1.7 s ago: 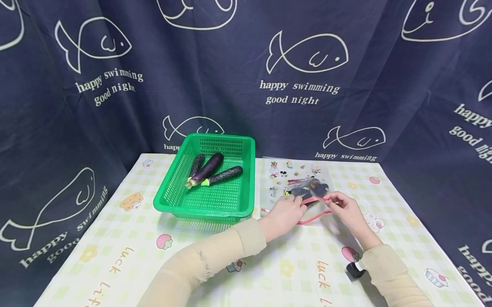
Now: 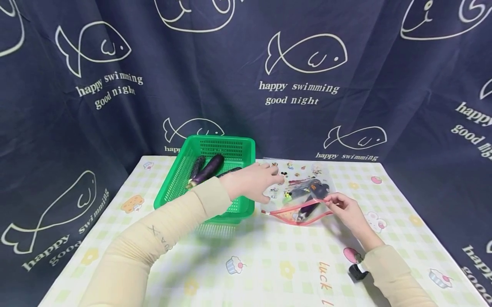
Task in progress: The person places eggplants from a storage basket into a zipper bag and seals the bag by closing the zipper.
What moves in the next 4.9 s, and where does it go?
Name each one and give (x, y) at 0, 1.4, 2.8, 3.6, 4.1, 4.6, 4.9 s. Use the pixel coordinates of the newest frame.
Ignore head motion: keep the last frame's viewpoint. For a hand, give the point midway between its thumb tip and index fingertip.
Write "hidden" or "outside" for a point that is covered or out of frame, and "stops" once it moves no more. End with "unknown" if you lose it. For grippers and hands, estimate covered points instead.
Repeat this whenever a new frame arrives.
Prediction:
left hand: (281, 193) (242, 171) (235, 175) (235, 175) (233, 174) (230, 171) (229, 169)

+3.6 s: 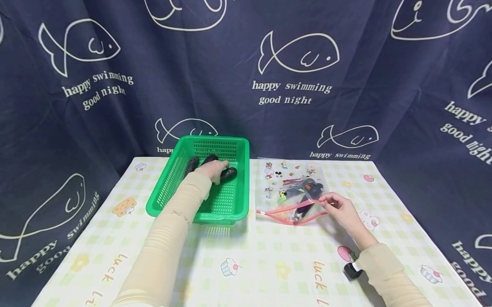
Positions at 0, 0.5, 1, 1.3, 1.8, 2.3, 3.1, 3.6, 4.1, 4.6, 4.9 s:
dark eggplant with bright green stem: (225, 175) (224, 174) (221, 173) (220, 171) (220, 167) (220, 163) (226, 158) (237, 163) (247, 170) (261, 178) (269, 182)
left hand: (229, 176) (227, 174) (224, 172) (223, 170) (224, 166) (225, 161) (232, 154) (244, 159) (256, 167) (270, 176) (278, 179)

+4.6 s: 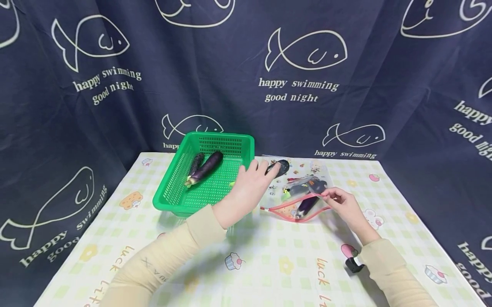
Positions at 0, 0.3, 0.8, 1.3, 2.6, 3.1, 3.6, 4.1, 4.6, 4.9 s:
dark eggplant with bright green stem: (267, 174) (274, 178) (284, 186) (297, 200) (302, 213) (302, 212) (298, 211) stops
left hand: (275, 173) (283, 176) (293, 187) (301, 203) (312, 218) (312, 217) (309, 214) (309, 214) (308, 215) (306, 217)

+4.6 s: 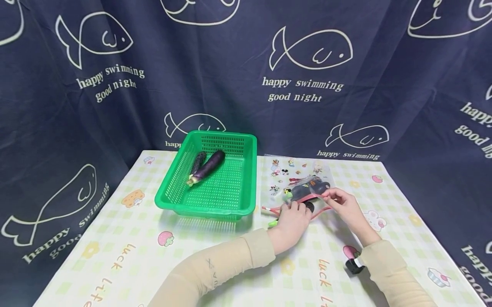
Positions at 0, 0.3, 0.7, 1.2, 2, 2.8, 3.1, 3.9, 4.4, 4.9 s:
dark eggplant with bright green stem: (299, 211) (300, 211) (300, 211) (299, 214) (301, 212) (304, 209) (306, 208) (306, 208) stops
left hand: (310, 216) (308, 218) (304, 221) (297, 227) (300, 224) (307, 220) (309, 219) (306, 222) (304, 224) (310, 222)

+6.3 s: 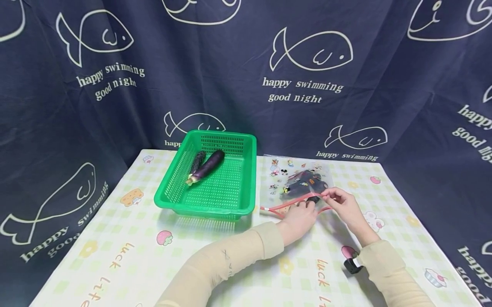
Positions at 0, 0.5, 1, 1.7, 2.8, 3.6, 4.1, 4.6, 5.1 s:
clear zipper bag with red zip: (294, 187) (293, 187) (294, 187) (297, 175) (295, 188) stops
left hand: (317, 215) (317, 216) (317, 214) (319, 201) (267, 169) (235, 164) (218, 165) stops

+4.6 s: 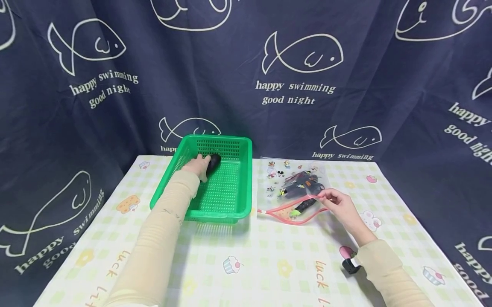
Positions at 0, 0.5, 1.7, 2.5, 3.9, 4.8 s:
glossy purple eggplant with pale stem: (210, 167) (211, 167) (214, 171) (216, 172) (217, 157) (233, 154)
left hand: (212, 169) (212, 169) (216, 169) (219, 170) (219, 156) (236, 158)

